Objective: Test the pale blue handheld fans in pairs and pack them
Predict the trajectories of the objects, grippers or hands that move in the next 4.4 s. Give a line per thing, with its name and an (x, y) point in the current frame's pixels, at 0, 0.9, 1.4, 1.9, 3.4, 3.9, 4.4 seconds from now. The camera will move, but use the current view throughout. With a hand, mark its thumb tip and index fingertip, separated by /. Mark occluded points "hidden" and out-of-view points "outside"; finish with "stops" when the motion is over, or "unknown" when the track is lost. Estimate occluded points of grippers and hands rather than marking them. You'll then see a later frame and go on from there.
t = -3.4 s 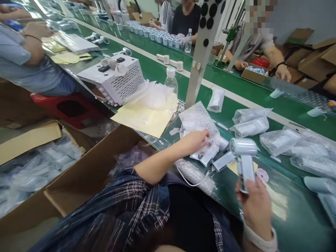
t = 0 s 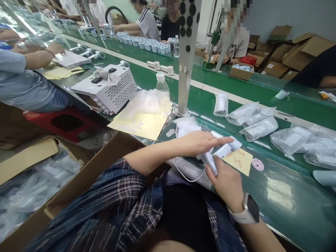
pale blue handheld fan: (209, 161) (203, 93) (191, 106) stops
bubble wrap bag: (188, 130) (203, 93) (191, 106) stops
pale blue handheld fan: outside outside outside (247, 159) (236, 107) (202, 100) (202, 100)
bubble wrap bag: hidden (145, 102) (165, 115) (187, 130) (236, 108) (202, 100) (202, 100)
pale blue handheld fan: (326, 179) (326, 179) (326, 179) (326, 179) (326, 179) outside (273, 168)
bubble wrap bag: hidden hidden hidden (152, 104) (152, 103) (178, 117) (207, 133)
left hand: (208, 145)/(229, 141) (125, 119)/(126, 121) unknown
right hand: (212, 159)/(215, 157) (200, 102)/(203, 97) outside (245, 175)/(245, 171) (240, 98)/(237, 99) outside/(334, 167) (255, 182)/(260, 176)

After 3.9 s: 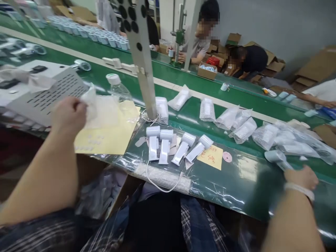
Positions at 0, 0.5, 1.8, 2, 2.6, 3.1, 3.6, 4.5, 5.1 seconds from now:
pale blue handheld fan: (162, 110) (162, 110) (162, 110) (166, 114) (185, 114) stops
bubble wrap bag: (162, 110) (162, 110) (162, 110) (166, 114) (185, 114) stops
pale blue handheld fan: (280, 160) (237, 162) (192, 192) (221, 135) (194, 119) stops
bubble wrap bag: (147, 123) (181, 137) (195, 178) (221, 129) (194, 119) stops
pale blue fan with open handle: (198, 148) (198, 148) (198, 148) (198, 148) (199, 148) (201, 157) (172, 135) (176, 140) (176, 140)
pale blue fan with open handle: (183, 148) (183, 148) (183, 148) (183, 148) (186, 144) (184, 159) (161, 145) (156, 147) (156, 148)
right hand: (278, 154)/(276, 150) (226, 176)/(230, 168) (211, 155)/(213, 162) (223, 117)/(223, 122) (203, 145)/(207, 136) (201, 158)/(207, 143) (175, 176)/(179, 180) (171, 172)/(173, 184) (172, 172)/(173, 184)

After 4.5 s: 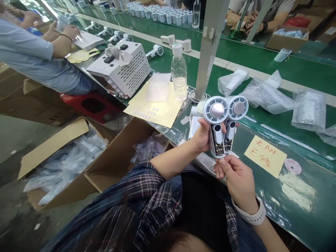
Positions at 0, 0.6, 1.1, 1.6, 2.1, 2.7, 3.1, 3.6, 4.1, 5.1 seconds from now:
pale blue fan with open handle: (233, 123) (231, 123) (228, 122) (225, 117) (257, 146) (255, 153) (179, 130) (154, 116) (153, 117) (148, 123)
pale blue fan with open handle: (216, 125) (213, 126) (208, 126) hidden (253, 145) (242, 144) (153, 124) (122, 109) (116, 111) (110, 125)
white charging cable: (213, 173) (212, 172) (218, 169) (231, 169) (220, 155) (209, 141) (203, 133) stops
flat metal strip tool: hidden hidden hidden hidden hidden hidden hidden hidden (180, 118) (174, 135)
left hand: (199, 118)/(221, 134) (198, 119)/(221, 135) (184, 114)/(214, 134) (199, 118)/(222, 124) (219, 132)/(234, 145) (217, 134)/(237, 153) (145, 125)/(170, 135) (130, 113)/(150, 120) (130, 111)/(147, 120) (121, 120)/(143, 127)
right hand: (219, 156)/(216, 168) (218, 157)/(217, 168) (223, 157)/(219, 167) (237, 154)/(234, 154) (235, 163)/(247, 145) (243, 162)/(260, 166) (226, 113)/(222, 111) (185, 119)/(182, 117) (179, 135)/(180, 126) (172, 141)/(176, 134)

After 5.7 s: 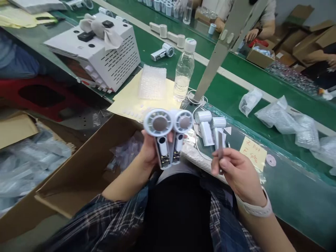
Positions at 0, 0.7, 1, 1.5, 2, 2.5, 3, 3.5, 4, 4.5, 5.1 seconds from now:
pale blue fan with open handle: (180, 135) (308, 158) (317, 160) (299, 156) (296, 165) (294, 162) (304, 153) (293, 154) (304, 157) (304, 163) (295, 162)
pale blue fan with open handle: (161, 137) (258, 148) (262, 150) (257, 153) (251, 153) (251, 151) (243, 140) (241, 142) (247, 146) (249, 151) (245, 149)
flat metal strip tool: (220, 148) (269, 171) (268, 167) (260, 166) (263, 179) (253, 179) (261, 151) (253, 155) (252, 155) (248, 162) (246, 161)
left hand: (140, 125)/(168, 142) (256, 135)/(252, 157) (261, 137)/(253, 159) (263, 150)/(252, 158) (251, 138)/(245, 162) (249, 137)/(246, 159) (241, 126)/(240, 147) (235, 132)/(238, 150) (242, 136)/(242, 154) (252, 141)/(241, 158) (247, 139)/(239, 155)
right hand: (214, 159)/(211, 157) (274, 168)/(263, 167) (276, 169)/(263, 167) (272, 174)/(259, 168) (266, 174)/(265, 190) (264, 178)/(253, 184) (274, 152)/(264, 158) (270, 160)/(254, 156) (270, 162)/(257, 156) (269, 166)/(254, 163) (266, 166)/(255, 167)

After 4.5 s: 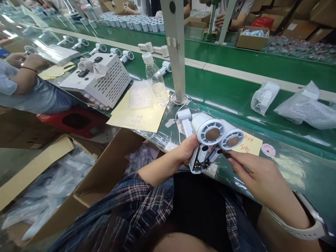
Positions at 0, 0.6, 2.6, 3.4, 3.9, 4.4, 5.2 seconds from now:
pale blue fan with open handle: (222, 148) (227, 149) hidden (178, 98) (259, 70) (241, 59) (241, 59)
pale blue fan with open handle: (205, 143) (207, 142) hidden (168, 118) (175, 113) (180, 109) (204, 119)
pale blue fan with open handle: (199, 125) (199, 125) (199, 125) (199, 125) (199, 125) (199, 125) (215, 113)
flat metal strip tool: (227, 155) (226, 155) (223, 123) stops
right hand: (232, 156)/(224, 155) (230, 156)/(223, 159) outside (181, 119)/(184, 106) (256, 71)/(262, 69) (226, 79)/(225, 81) (214, 131)/(215, 113)

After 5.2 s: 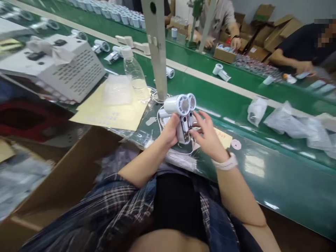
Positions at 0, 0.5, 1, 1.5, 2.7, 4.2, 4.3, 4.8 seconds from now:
pale blue fan with open handle: (182, 117) (171, 114) (169, 115) (165, 116) (201, 141) (195, 130) stops
pale blue fan with open handle: (191, 112) (187, 112) (186, 110) (185, 112) (237, 137) (216, 144) (217, 144) (215, 141)
white charging cable: (184, 153) (182, 158) (172, 161) (170, 160) hidden (183, 149) stops
left hand: (173, 113)/(184, 118) (157, 105)/(180, 115) (150, 110)/(177, 121) (146, 117)/(175, 124) (193, 142)/(199, 135) (201, 143)/(195, 134) (200, 140)/(194, 133) (198, 138)/(194, 133)
right hand: (191, 129)/(192, 113) (185, 143)/(186, 145) (183, 143)/(182, 152) (182, 142)/(180, 153) (207, 150)/(211, 137) (208, 151)/(206, 146) (210, 149)/(206, 146) (211, 145)/(205, 144)

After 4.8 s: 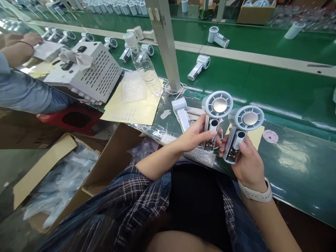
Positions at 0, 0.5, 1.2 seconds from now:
pale blue fan with open handle: (215, 120) (216, 122) (224, 126)
pale blue fan with open handle: (242, 132) (246, 136) (251, 136)
right hand: (237, 139)/(229, 137) (241, 142)/(235, 139) (256, 139)/(244, 132)

